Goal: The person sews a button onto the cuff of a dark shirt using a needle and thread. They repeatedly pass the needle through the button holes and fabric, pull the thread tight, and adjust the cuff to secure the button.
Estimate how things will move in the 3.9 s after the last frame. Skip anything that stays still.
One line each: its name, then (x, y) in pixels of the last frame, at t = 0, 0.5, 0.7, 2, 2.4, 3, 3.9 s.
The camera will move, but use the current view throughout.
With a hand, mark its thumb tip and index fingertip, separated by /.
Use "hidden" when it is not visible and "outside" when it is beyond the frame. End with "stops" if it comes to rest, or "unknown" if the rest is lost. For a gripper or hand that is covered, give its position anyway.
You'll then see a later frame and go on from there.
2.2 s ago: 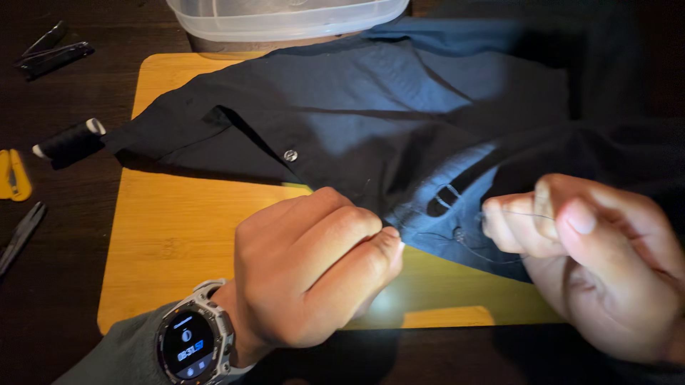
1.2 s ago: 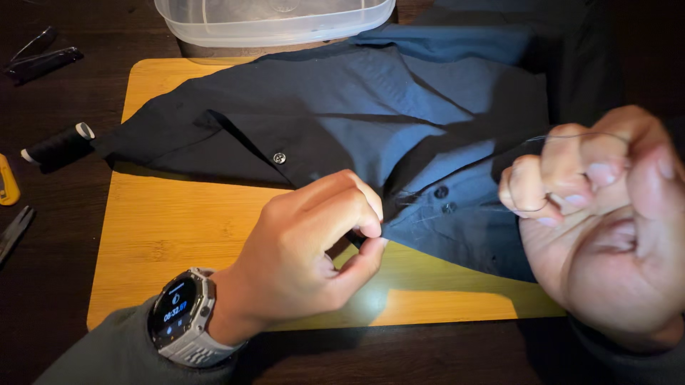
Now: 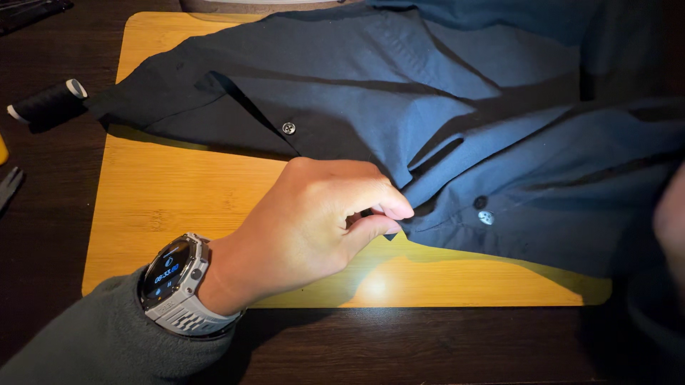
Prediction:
sewing needle with black thread: hidden hidden hidden hidden hidden (410, 220) (336, 197)
small dark button: (486, 217) (469, 211) (469, 211) hidden hidden hidden hidden
left hand: (401, 224)/(401, 216) (406, 230)/(413, 223) (411, 235)/(414, 223) (405, 210)/(417, 204) (399, 211)/(409, 201) (399, 203)/(420, 203) (408, 232)/(395, 194)

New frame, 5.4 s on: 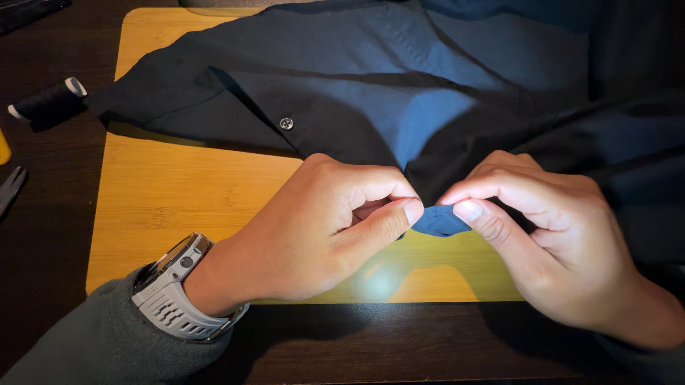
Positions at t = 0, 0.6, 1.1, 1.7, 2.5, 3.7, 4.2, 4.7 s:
left hand: (415, 215)/(405, 227) (415, 212)/(408, 221) (426, 231)/(434, 210) (429, 231)/(428, 217) (421, 226)/(425, 209) (423, 220)/(420, 206) (418, 224)/(414, 219) (434, 244)/(411, 237)
right hand: (456, 215)/(447, 205) (468, 226)/(457, 196) (470, 220)/(469, 197) (444, 234)/(446, 216) (456, 235)/(449, 214) (455, 228)/(452, 209) (441, 229)/(446, 210) (438, 225)/(447, 209)

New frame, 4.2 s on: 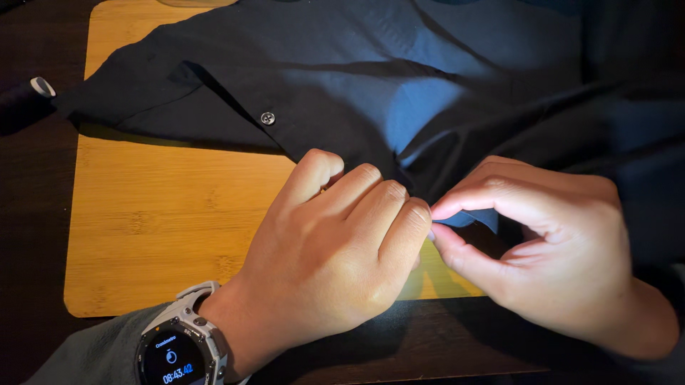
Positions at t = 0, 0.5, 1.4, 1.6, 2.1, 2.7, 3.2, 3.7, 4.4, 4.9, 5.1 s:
dark navy shirt: (399, 105) (402, 104) (399, 104) (400, 103) (393, 101) (376, 104) (378, 107) (378, 106) (386, 106) stops
sewing needle with black thread: hidden hidden (435, 219) (425, 210) hidden hidden hidden hidden hidden hidden hidden
left hand: (407, 225)/(402, 220) (425, 247)/(399, 242) (418, 236)/(414, 224) (421, 230)/(417, 218) (421, 218)/(417, 198) (396, 200)/(409, 172) (387, 202)/(402, 187) (410, 258)/(402, 214) (393, 218)/(389, 210) (385, 212)/(386, 205) (379, 204)/(384, 192)
right hand: (432, 226)/(438, 206) (429, 222)/(439, 205) (434, 210)/(443, 199) (430, 212)/(440, 196) (442, 216)/(449, 200) (480, 212)/(477, 200) (465, 251)/(491, 250) (464, 270)/(473, 245) (472, 304)/(514, 297) (458, 253)/(435, 247) (467, 289)/(442, 280)

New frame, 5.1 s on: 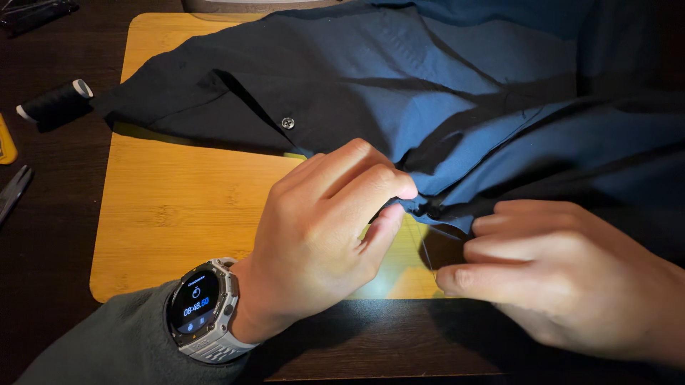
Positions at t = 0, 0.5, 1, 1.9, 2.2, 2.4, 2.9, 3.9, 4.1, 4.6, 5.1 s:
sewing needle with black thread: hidden hidden (410, 222) (429, 199) (446, 189) (459, 182) (465, 176) (442, 179) (446, 178) (454, 180) (450, 186)
left hand: (398, 205)/(405, 193) (406, 208)/(417, 199) (416, 222)/(426, 205) (424, 214)/(410, 199) (430, 209)/(428, 205) (432, 231)/(438, 203) (444, 219)/(438, 204) (432, 210)/(431, 202) (431, 212)/(428, 203) (436, 228)/(431, 211) (447, 223)/(437, 208)
right hand: (476, 290)/(452, 280) (443, 276)/(460, 229) (436, 230)/(451, 220) (460, 227)/(467, 215) (452, 233)/(460, 222) (451, 232)/(461, 223) (454, 229)/(466, 218) (461, 224)/(453, 220) (460, 223)/(452, 221) (462, 228)/(453, 226) (468, 222)/(460, 220)

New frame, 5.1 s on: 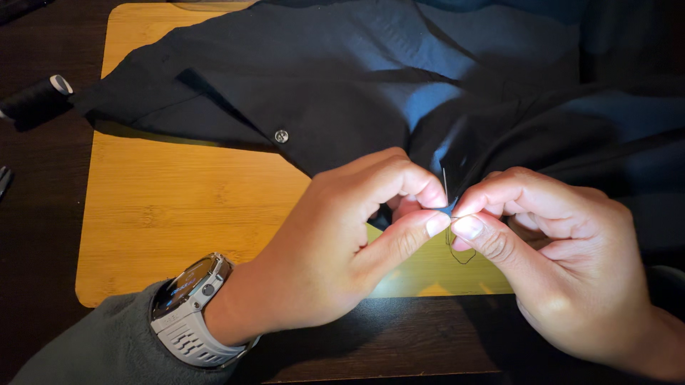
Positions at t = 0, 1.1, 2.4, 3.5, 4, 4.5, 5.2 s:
dark navy shirt: (409, 120) (409, 120) (410, 117) (407, 115) (400, 116) stops
sewing needle with black thread: (445, 187) (421, 184) (418, 197) hidden hidden hidden (420, 213)
left hand: (443, 226)/(433, 209) (422, 209)/(406, 204) (426, 214)/(415, 216) (433, 210)/(414, 191) (423, 206)/(400, 198) (440, 232)/(442, 213) (435, 224)/(430, 198)
right hand: (465, 222)/(457, 220) (464, 222)/(455, 215) (468, 231)/(454, 234) (450, 238)/(447, 239) (452, 245)/(448, 253) (490, 212)/(468, 220) (453, 247)/(451, 188)

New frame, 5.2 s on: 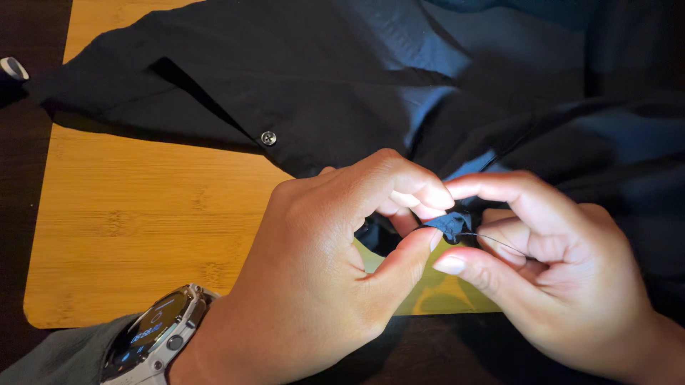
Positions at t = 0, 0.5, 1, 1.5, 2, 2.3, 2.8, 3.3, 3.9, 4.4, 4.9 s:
sewing needle with black thread: (426, 225) (440, 230) (463, 250) (464, 249) (464, 249) (462, 249) (461, 247) (460, 246) (459, 246) (459, 247) hidden
left hand: (442, 236)/(439, 209) (422, 236)/(444, 211) (439, 248)/(443, 240) (434, 258)/(446, 239) (436, 260)/(447, 238) (439, 258)/(448, 236) (430, 265)/(447, 233) (430, 266)/(447, 231) (436, 267)/(446, 234) (435, 249)/(444, 233) (429, 234)/(424, 237)
right hand: (453, 257)/(453, 194) (479, 218)/(480, 205) (497, 224)/(498, 223) (488, 224)/(494, 226) (483, 224)/(495, 224) (487, 221)/(494, 221) (483, 224)/(492, 220) (477, 224)/(486, 216) (476, 224)/(484, 217) (479, 227)/(484, 216) (464, 244)/(492, 223)

